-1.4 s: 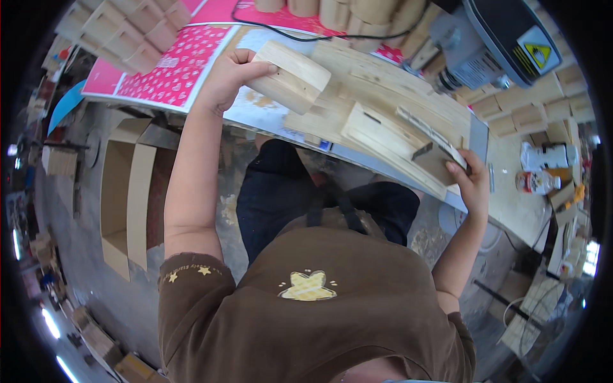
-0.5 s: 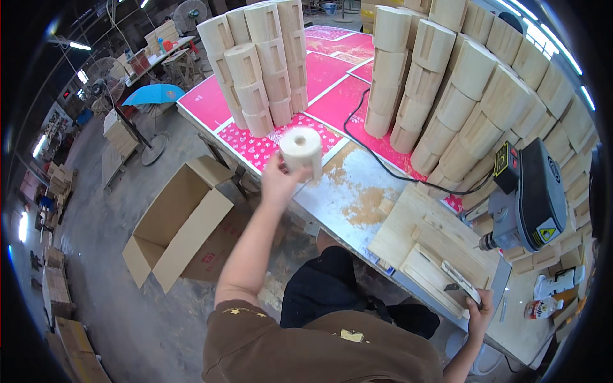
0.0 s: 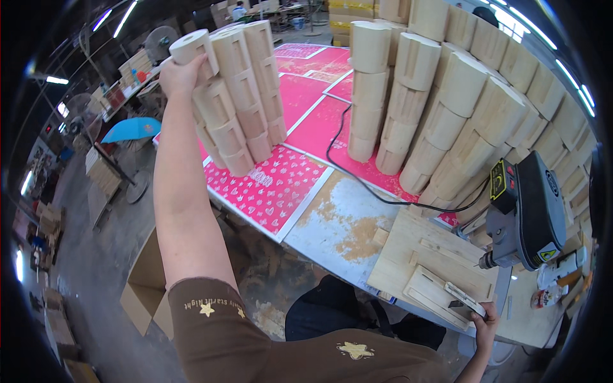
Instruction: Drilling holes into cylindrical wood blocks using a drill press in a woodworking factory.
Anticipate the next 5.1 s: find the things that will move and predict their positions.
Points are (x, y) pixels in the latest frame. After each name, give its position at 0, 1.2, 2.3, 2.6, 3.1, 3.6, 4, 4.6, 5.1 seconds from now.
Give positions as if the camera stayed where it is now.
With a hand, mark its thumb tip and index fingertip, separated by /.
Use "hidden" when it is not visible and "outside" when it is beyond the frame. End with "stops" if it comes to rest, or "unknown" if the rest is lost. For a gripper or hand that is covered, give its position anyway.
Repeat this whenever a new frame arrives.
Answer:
slotted cylindrical wood block: (194, 56) (201, 86) stops
slotted cylindrical wood block: (370, 46) (363, 41) (418, 289) (423, 286) (437, 294) (459, 278) (450, 264) stops
wooden drilling jig with guide strip: (456, 303) (448, 301) (453, 299) (456, 297) (458, 300) (475, 290) (471, 275) stops
metal drill press feed lever: hidden hidden hidden hidden hidden hidden hidden (558, 235) (516, 262)
left hand: (207, 56)/(183, 61) (366, 56)/(332, 38) (420, 276)/(420, 265) (427, 232)/(423, 232) (424, 239)/(432, 241) (428, 302)/(433, 273) (426, 277)/(431, 254) stops
right hand: (471, 315)/(477, 309) (464, 317)/(471, 308) (472, 304)/(476, 294) (473, 303)/(477, 293) (464, 302)/(469, 291) (481, 292)/(486, 282) (476, 277)/(485, 264) (566, 225)/(561, 224) (500, 279)/(500, 273)

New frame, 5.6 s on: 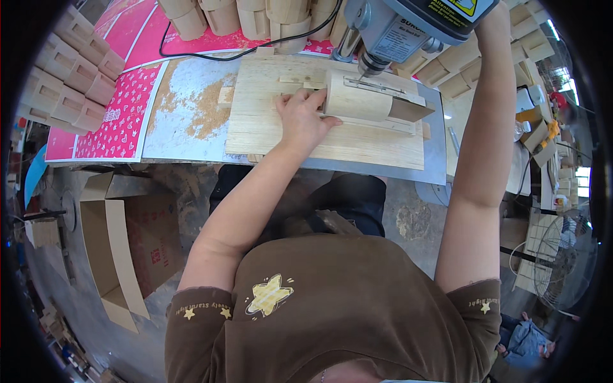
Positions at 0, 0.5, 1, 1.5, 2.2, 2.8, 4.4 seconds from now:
slotted cylindrical wood block: (359, 97) (360, 88) (361, 81) (361, 80) (292, 123) (277, 133) (338, 72)
wooden drilling jig with guide strip: (402, 108) (402, 103) (401, 98) (402, 98) (356, 126) (356, 132) hidden
left hand: (338, 122)/(328, 94) (347, 119)/(339, 92) (349, 108)/(337, 86) (348, 110)/(338, 84) (268, 151)/(254, 135) (263, 107)/(261, 124) (326, 103)/(314, 86)
right hand: outside (469, 90)/(460, 77) (442, 83)/(437, 88) (437, 4)/(433, 7) (391, 129)/(396, 115) (389, 134)/(390, 121) outside

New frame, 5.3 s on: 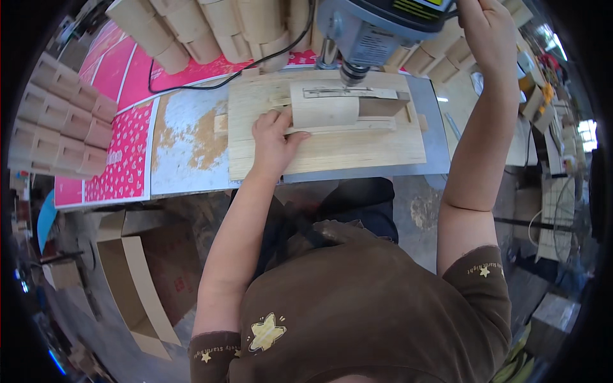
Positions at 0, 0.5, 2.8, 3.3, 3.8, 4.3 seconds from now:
slotted cylindrical wood block: (325, 104) (321, 107) (338, 95) (332, 110) (274, 135) (286, 132)
wooden drilling jig with guide strip: (372, 106) (370, 108) (385, 98) (377, 113) (356, 129) (365, 126)
metal drill press feed lever: (452, 13) (420, 66) hidden hidden hidden hidden
left hand: (307, 137)/(296, 111) (302, 139)/(291, 111) (334, 121)/(324, 110) (311, 135)/(303, 116) (250, 122)/(248, 140) (269, 117)/(265, 134)
right hand: outside (422, 96)/(416, 89) unknown

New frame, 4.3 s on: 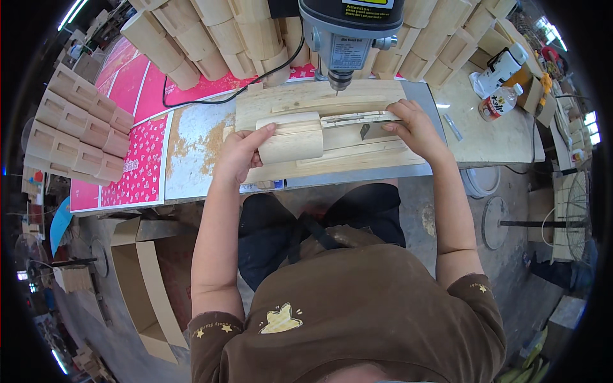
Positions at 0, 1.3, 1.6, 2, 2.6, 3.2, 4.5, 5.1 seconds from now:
slotted cylindrical wood block: (290, 138) (322, 113) (321, 113) (320, 113) (320, 111) (342, 110) (269, 139) (245, 135)
wooden drilling jig with guide strip: (364, 130) (367, 112) (367, 111) (365, 112) (366, 110) (385, 111) (363, 130) (364, 131)
metal drill press feed lever: hidden hidden (416, 26) (394, 69) (405, 40) (400, 59) hidden hidden
left hand: (274, 124)/(271, 140) (307, 145)/(295, 120) (306, 144)/(296, 119) (305, 145)/(294, 118) (307, 141)/(297, 121) (324, 140)/(314, 117) (256, 154)/(249, 146) (229, 138)/(222, 143)
right hand: (388, 126)/(389, 113) outside (422, 1)/(424, 8) (387, 98)/(387, 94) (417, 29)/(419, 37) (406, 84)/(402, 83) (393, 127)/(393, 115) (399, 129)/(395, 117)

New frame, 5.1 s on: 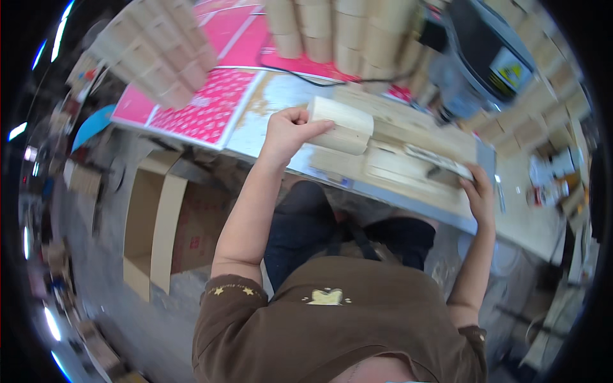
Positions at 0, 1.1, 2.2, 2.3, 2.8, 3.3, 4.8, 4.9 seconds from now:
slotted cylindrical wood block: (340, 125) (219, 54) stops
slotted cylindrical wood block: outside outside (327, 94) (344, 136) (378, 152) (410, 157) (403, 138) (403, 138)
wooden drilling jig with guide strip: (431, 169) (437, 184) (434, 175) (432, 170) (430, 169) (439, 175) (441, 153) (441, 153)
left hand: (323, 121)/(311, 122) (220, 54)/(215, 50) (315, 86)/(313, 71) (336, 122)/(337, 109) (383, 136)/(379, 129) (394, 178)/(384, 147) (381, 159)/(379, 131) (380, 158)/(379, 131)
right hand: (460, 180)/(462, 168) (461, 202)/(465, 190) (462, 191)/(466, 178) (461, 184)/(465, 171) (459, 176)/(458, 164) (456, 184)/(460, 169) (487, 149)/(485, 142) (473, 149)/(474, 141)

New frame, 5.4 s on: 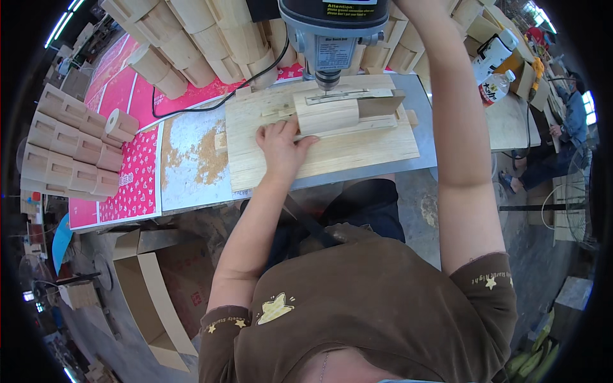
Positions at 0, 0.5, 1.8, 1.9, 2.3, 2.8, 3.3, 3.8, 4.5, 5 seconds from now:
slotted cylindrical wood block: (327, 110) (337, 108) (275, 131) (255, 138) (267, 142) (327, 122) (310, 112) (311, 115) (310, 120) (331, 111)
wooden drilling jig with guide strip: (372, 106) (380, 106) (349, 113) (351, 114) (355, 126) (368, 121) (353, 110) (357, 110) (356, 114) (376, 107)
metal drill press feed lever: (387, 59) (393, 56) hidden hidden hidden hidden hidden hidden (390, 61) (399, 30)
left hand: (315, 139)/(299, 116) (324, 136)/(307, 113) (270, 154)/(255, 146) (246, 151)/(236, 157) (245, 130)/(247, 141) (311, 143)/(293, 129) (301, 147)/(280, 117) (301, 146)/(284, 119) (300, 148)/(284, 127) (318, 141)/(303, 113)
right hand: outside (397, 82)/(392, 82) (371, 109)/(373, 94) (370, 110)/(373, 96) (375, 121)/(379, 107) (373, 122)/(370, 101) (360, 108)/(361, 77) outside (394, 75)/(397, 81) (408, 8)/(404, 18)

